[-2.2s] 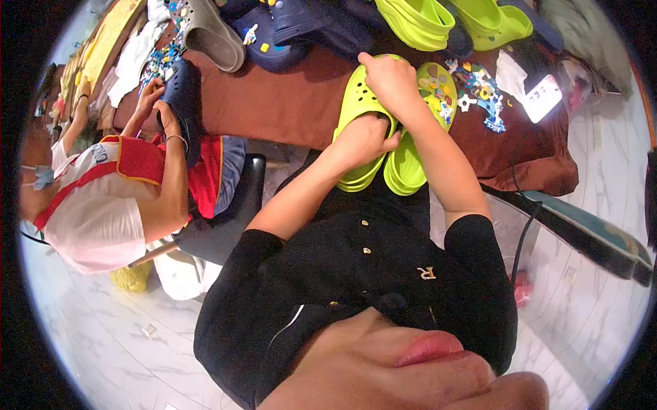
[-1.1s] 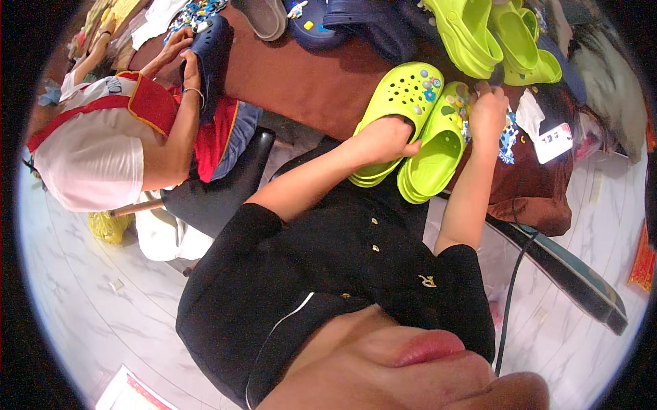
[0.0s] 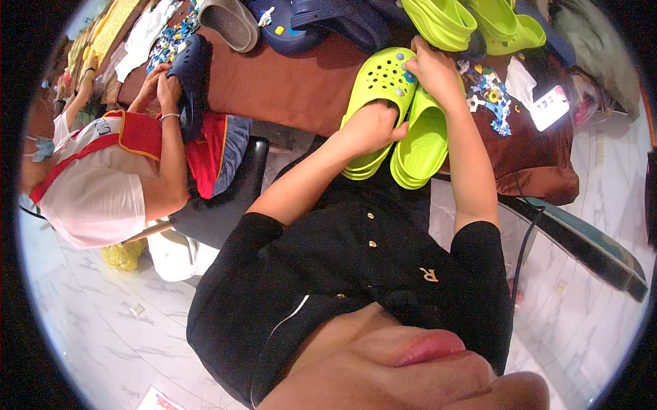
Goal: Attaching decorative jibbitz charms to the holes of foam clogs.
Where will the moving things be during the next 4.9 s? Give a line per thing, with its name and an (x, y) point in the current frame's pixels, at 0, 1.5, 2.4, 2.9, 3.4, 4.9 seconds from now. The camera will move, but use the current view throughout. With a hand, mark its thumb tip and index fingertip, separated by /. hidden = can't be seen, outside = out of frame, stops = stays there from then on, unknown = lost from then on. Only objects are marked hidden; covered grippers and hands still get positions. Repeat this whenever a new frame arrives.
blue flower charm: (410, 76) (410, 76) (410, 76) (410, 76) (410, 76) (424, 78)
right hand: (407, 60)/(417, 48) (406, 67)/(411, 57) (407, 54)/(418, 54) (395, 55)/(409, 47) (410, 59)/(415, 53) (429, 71)/(423, 67)

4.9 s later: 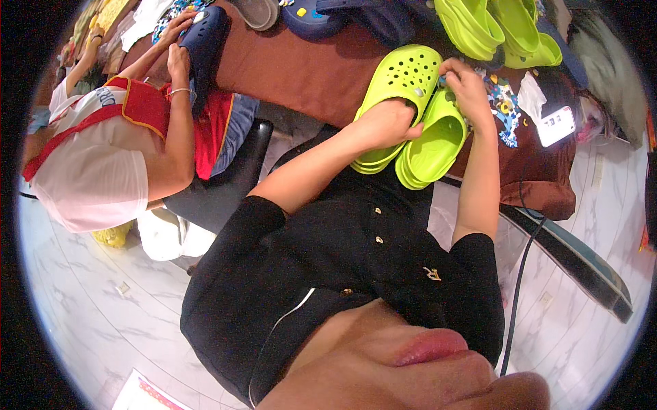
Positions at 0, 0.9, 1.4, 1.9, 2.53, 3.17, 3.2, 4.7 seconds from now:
left hand: (422, 130)/(403, 121) (421, 131)/(407, 120) (422, 131)/(406, 119) (424, 128)/(405, 119) (442, 141)/(402, 123) (441, 137)/(414, 125) stops
right hand: (449, 75)/(443, 70) (428, 109)/(420, 90) (427, 105)/(427, 90) (430, 105)/(433, 95) (474, 70)/(486, 75) (483, 80)/(484, 81) (488, 81)/(487, 83) (462, 88)/(462, 82)

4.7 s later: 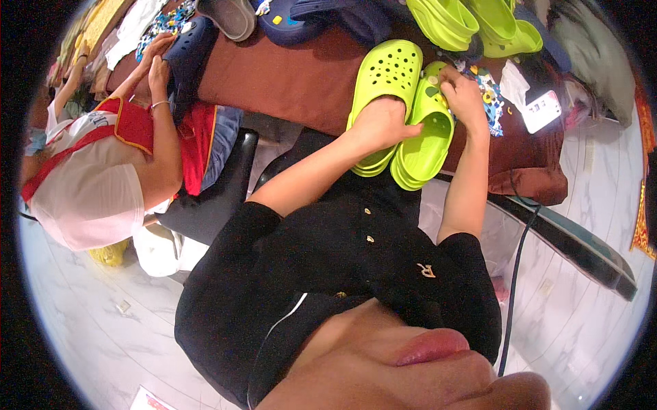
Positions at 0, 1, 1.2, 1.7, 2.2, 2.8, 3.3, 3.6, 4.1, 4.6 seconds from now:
left hand: (422, 131)/(393, 121) (421, 129)/(398, 121) (429, 137)/(409, 129) (430, 132)/(407, 126) (427, 130)/(408, 124) (429, 131)/(413, 124) (430, 131)/(412, 124) (431, 130)/(412, 123) (428, 137)/(410, 132) (424, 134)/(399, 129)
right hand: (442, 82)/(442, 76) (418, 76)/(441, 66) (436, 82)/(448, 76) (464, 71)/(462, 70) (451, 74)/(457, 75) (433, 79)/(440, 84) (428, 84)/(438, 86) (435, 85)/(451, 96) (471, 75)/(480, 81) (472, 80)/(475, 75)

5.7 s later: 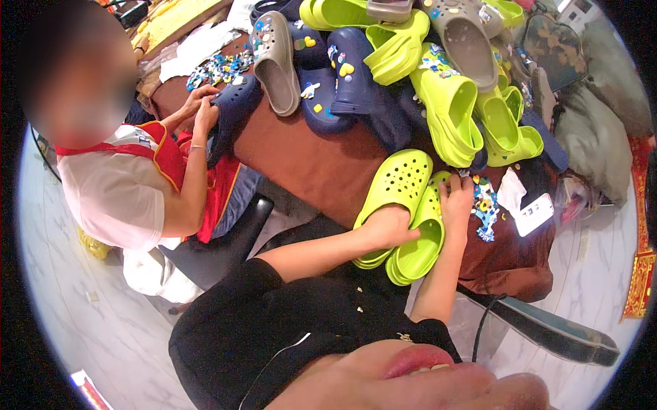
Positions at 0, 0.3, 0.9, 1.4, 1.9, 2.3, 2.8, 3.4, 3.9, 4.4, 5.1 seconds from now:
left hand: (420, 236)/(397, 227) (419, 235)/(398, 227) (423, 234)/(406, 227) (424, 230)/(408, 224) (426, 228)/(409, 224) (428, 229)/(413, 224) (426, 232)/(412, 226) stops
right hand: (441, 186)/(451, 180) (439, 185)/(446, 182) (444, 181)/(449, 180) (445, 179)/(452, 181) (448, 182)/(454, 180) (470, 187)/(475, 185) (464, 200)/(470, 195) (457, 193)/(464, 191) (461, 190)/(468, 191) (456, 183)/(463, 190) (452, 190)/(459, 195)

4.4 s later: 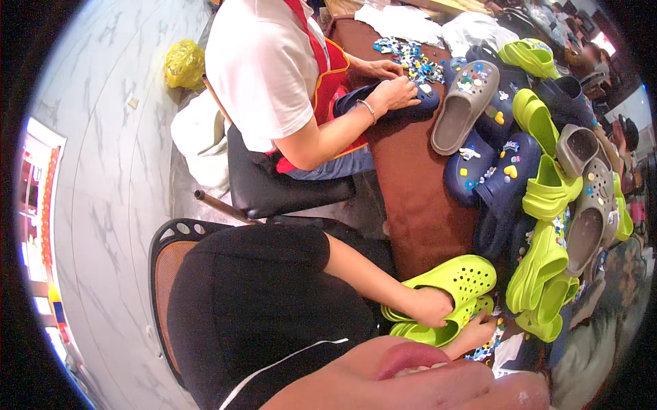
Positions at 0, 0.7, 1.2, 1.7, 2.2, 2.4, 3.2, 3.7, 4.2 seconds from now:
left hand: (440, 326)/(433, 314) (439, 327)/(434, 317) (437, 319)/(424, 303) (435, 320)/(423, 303) (435, 317)/(423, 303) (436, 317)/(424, 302) (436, 318)/(425, 301) (437, 321)/(423, 305) (434, 322)/(424, 306)
right hand: (488, 310)/(486, 319) (481, 313)/(480, 320) (486, 330)/(487, 333) (479, 324)/(484, 321) (471, 306)/(474, 310) (473, 301)/(475, 308) (490, 306)/(481, 314) (498, 330)/(495, 330) (458, 312)/(467, 315)

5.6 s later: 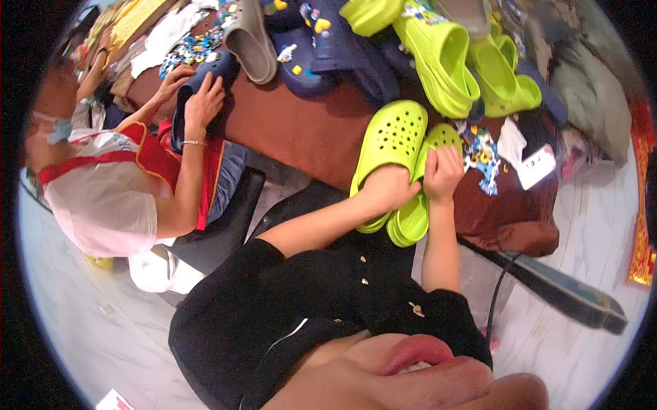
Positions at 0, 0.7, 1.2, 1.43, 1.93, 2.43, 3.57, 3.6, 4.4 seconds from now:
left hand: (419, 188)/(398, 187) (424, 186)/(408, 185) (425, 189)/(410, 187) (428, 188)/(412, 186) (427, 188)/(410, 187) (424, 191)/(408, 191) (419, 189)/(397, 190) stops
right hand: (430, 149)/(436, 160) (460, 137)/(456, 157) (487, 148)/(479, 167) (466, 153)/(465, 161) (462, 152)/(462, 165) (469, 141)/(470, 142) (456, 143)/(455, 153) (456, 143)/(454, 153) (489, 161)/(481, 159)

